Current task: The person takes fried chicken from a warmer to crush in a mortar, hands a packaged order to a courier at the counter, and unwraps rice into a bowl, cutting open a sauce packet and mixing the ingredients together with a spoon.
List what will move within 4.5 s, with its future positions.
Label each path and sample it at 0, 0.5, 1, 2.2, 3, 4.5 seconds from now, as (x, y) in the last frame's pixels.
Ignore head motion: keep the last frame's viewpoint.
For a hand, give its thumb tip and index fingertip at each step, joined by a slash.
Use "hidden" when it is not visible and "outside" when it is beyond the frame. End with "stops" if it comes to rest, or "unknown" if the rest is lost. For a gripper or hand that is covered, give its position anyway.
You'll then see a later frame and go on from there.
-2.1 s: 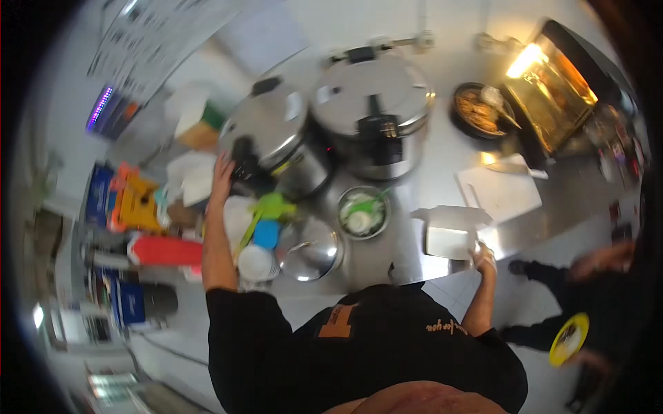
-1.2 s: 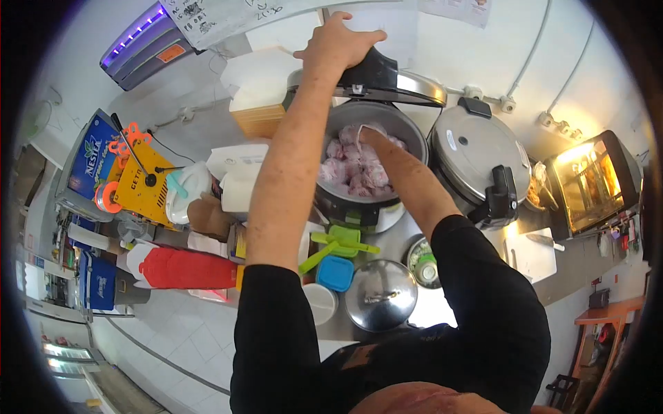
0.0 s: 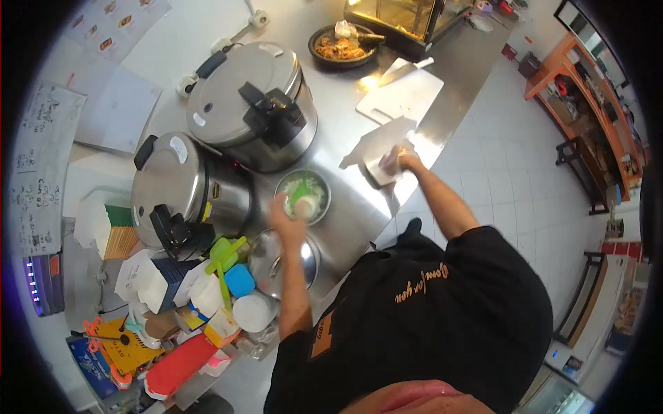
paper takeaway box: (381, 157) (387, 161) (358, 145) (415, 100) (463, 55) (467, 46)
wrapped rice ball: (390, 164) (379, 172) (357, 158) (419, 109) (464, 60) hidden
crushed fried chicken portion: (340, 49) (340, 49) (340, 49) (418, 76) (466, 57) (471, 46)
white order receipt: hidden hidden hidden hidden outside (470, 49)
left hand: (295, 204)/(281, 199) (363, 173)/(362, 180) (346, 166)/(348, 162) (419, 114)/(410, 120) (460, 57)/(457, 65) (483, 58)/(474, 55)
right hand: (386, 163)/(393, 164) (416, 156)/(412, 154) (372, 61)/(370, 57) (425, 78)/(417, 76) (533, 61)/(529, 56) (528, 56)/(524, 51)

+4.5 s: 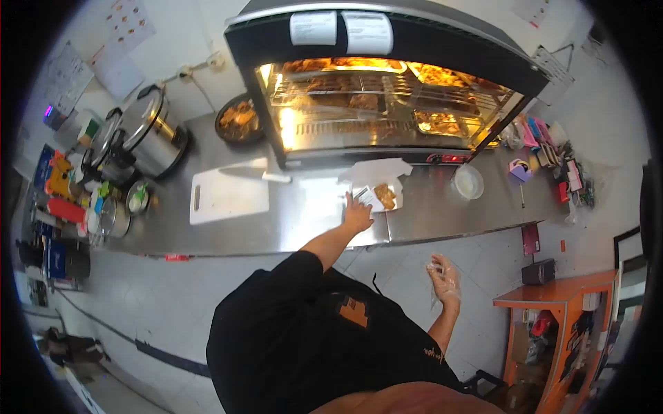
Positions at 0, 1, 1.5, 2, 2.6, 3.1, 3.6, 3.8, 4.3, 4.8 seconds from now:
white order receipt: (368, 199) (282, 240) hidden hidden hidden hidden hidden hidden hidden hidden
orange sauce packet: hidden hidden hidden hidden hidden (521, 124) (538, 128) (546, 150) (558, 198) (549, 309)
left hand: (373, 221)/(365, 209) (284, 248)/(285, 246) (403, 243)/(403, 240) (472, 220)/(468, 220) (541, 144)/(536, 142) (526, 130)/(520, 128) (539, 131)/(537, 130) (547, 149)/(544, 148) (562, 198)/(555, 196) (552, 303)/(546, 309)
right hand: (428, 270)/(434, 257) (310, 223)/(320, 227) (437, 291)/(437, 297) (518, 259)/(515, 260) (552, 228)/(550, 229) (576, 178)/(575, 180) (573, 173)/(572, 174) (570, 175)/(569, 178) (556, 187)/(554, 187) (543, 257)/(537, 255)

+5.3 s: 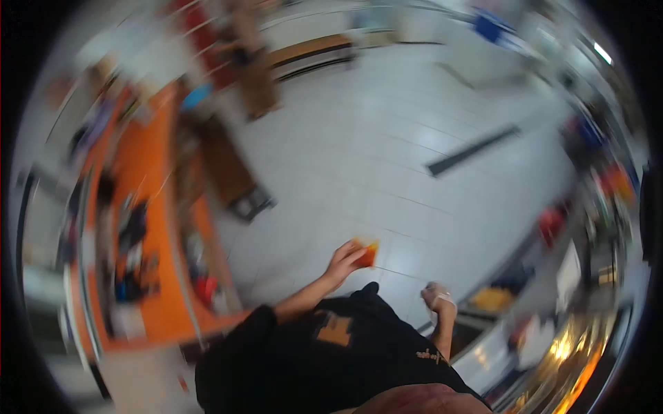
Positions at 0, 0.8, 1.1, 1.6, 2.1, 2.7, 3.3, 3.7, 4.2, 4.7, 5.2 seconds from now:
orange sauce packet: (365, 254) (232, 231) (260, 143) (241, 103) (184, 105) (185, 113) (258, 71) (300, 67) (316, 86) (392, 90) (524, 144)
pink-handled scissors: hidden hidden hidden (157, 103) (157, 103) hidden hidden hidden hidden (404, 146) (435, 252)
left hand: (363, 251)/(367, 245) (227, 230)/(227, 227) (257, 141)/(259, 140) (237, 102)/(239, 102) (179, 107)/(182, 107) (184, 112)/(185, 116) (260, 68)/(260, 73) (302, 63)/(303, 70) (323, 81)/(321, 89) (395, 85)/(397, 91) (522, 142)/(526, 145)
right hand: (426, 291)/(428, 291) (287, 196)/(292, 193) (327, 143)/(335, 143) (291, 87)/(296, 85) (199, 68)/(202, 69) (161, 108)/(156, 112) (203, 123)/(202, 130) (246, 113)/(248, 121) (261, 156)/(261, 166) (395, 135)/(403, 153) (431, 242)/(435, 251)

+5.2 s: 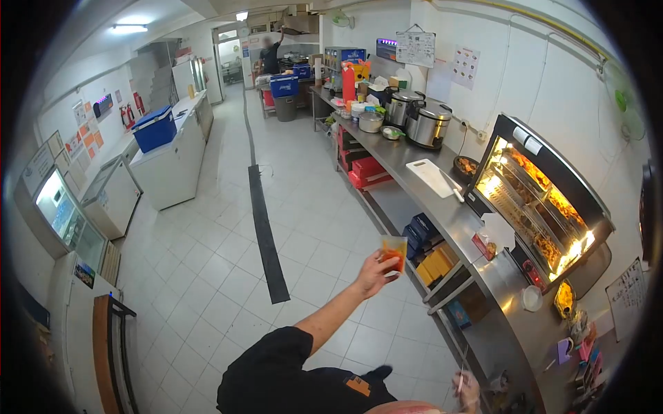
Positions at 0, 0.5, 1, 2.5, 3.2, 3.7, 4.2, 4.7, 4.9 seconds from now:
orange sauce packet: (394, 256) (429, 189) (402, 143) (398, 158) (370, 136) (336, 126) (327, 118) (352, 109) (354, 109)
pink-handled scissors: (461, 375) (489, 237) (427, 149) (404, 148) (401, 151) hidden hidden hidden hidden
round steel pot lid: (370, 118) (370, 118) (370, 118) (370, 118) (370, 118) (370, 118) (379, 112) (403, 150) (399, 135)
left hand: (393, 259)/(393, 252) (430, 188)/(429, 187) (406, 141)/(403, 142) (401, 156)/(401, 160) (371, 135)/(371, 138) (337, 124)/(337, 125) (327, 117)/(328, 118) (352, 107)/(353, 109) (354, 108)/(354, 109)
right hand: (454, 379)/(456, 372) (487, 241)/(483, 235) (430, 155)/(423, 151) (402, 149)/(404, 154) (401, 148)/(402, 151) (371, 110)/(374, 109) (380, 103)/(383, 107) (408, 146)/(409, 151) (404, 133)/(407, 137)

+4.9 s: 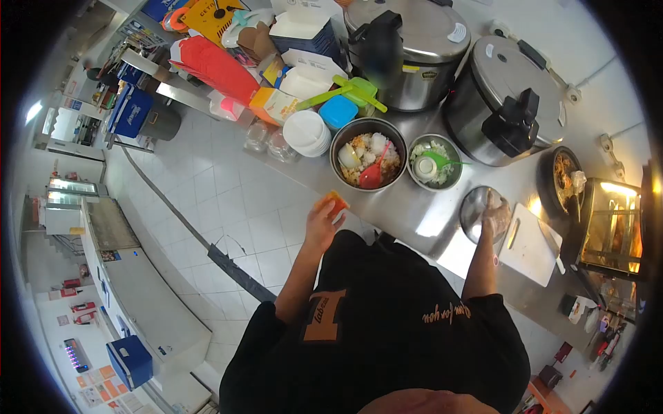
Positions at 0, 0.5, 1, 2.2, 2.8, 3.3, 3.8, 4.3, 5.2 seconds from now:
orange sauce packet: (333, 204) (307, 187) (326, 169) (374, 168) (377, 176) (377, 170) (379, 174) hidden hidden
red plastic rice spoon: (373, 173) (370, 173) (354, 134) (365, 133) stops
left hand: (331, 204)/(330, 197) (305, 189)/(307, 182) (320, 170)/(326, 165) (375, 176)/(381, 177) (380, 193)/(386, 192) (372, 203)/(378, 205) (340, 166)/(344, 173) (332, 162)/(334, 170) (339, 196)/(339, 207)
right hand: (487, 193)/(494, 197) (376, 156)/(375, 154) (365, 125)/(368, 120) (382, 176)/(385, 175) (375, 177)/(381, 183) (380, 171)/(384, 174) (382, 179)/(386, 178) (376, 181)/(379, 183) (569, 204)/(568, 204)

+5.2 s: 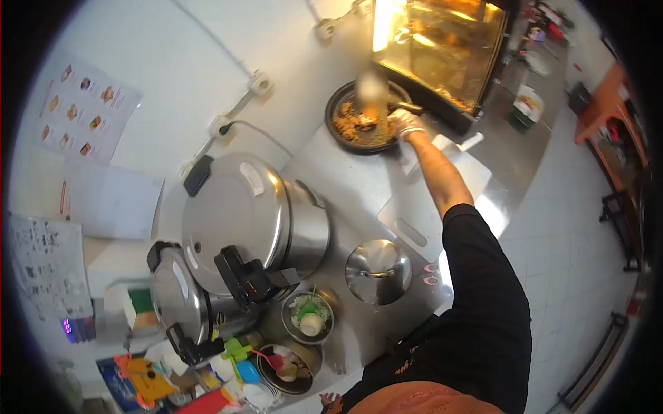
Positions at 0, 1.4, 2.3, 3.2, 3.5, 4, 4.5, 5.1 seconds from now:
teal plastic ladle: (159, 369) (159, 369) (122, 380) outside (150, 387) (161, 384) hidden hidden
left hand: (318, 384)/(329, 383) outside (169, 382)/(160, 374) (153, 381)/(143, 366) (182, 396)/(168, 389) outside outside (244, 378)/(221, 355)
right hand: (393, 126)/(393, 125) (177, 407)/(180, 402) (133, 391)/(132, 386) outside (158, 396)/(151, 391) (164, 389)/(159, 383) outside outside

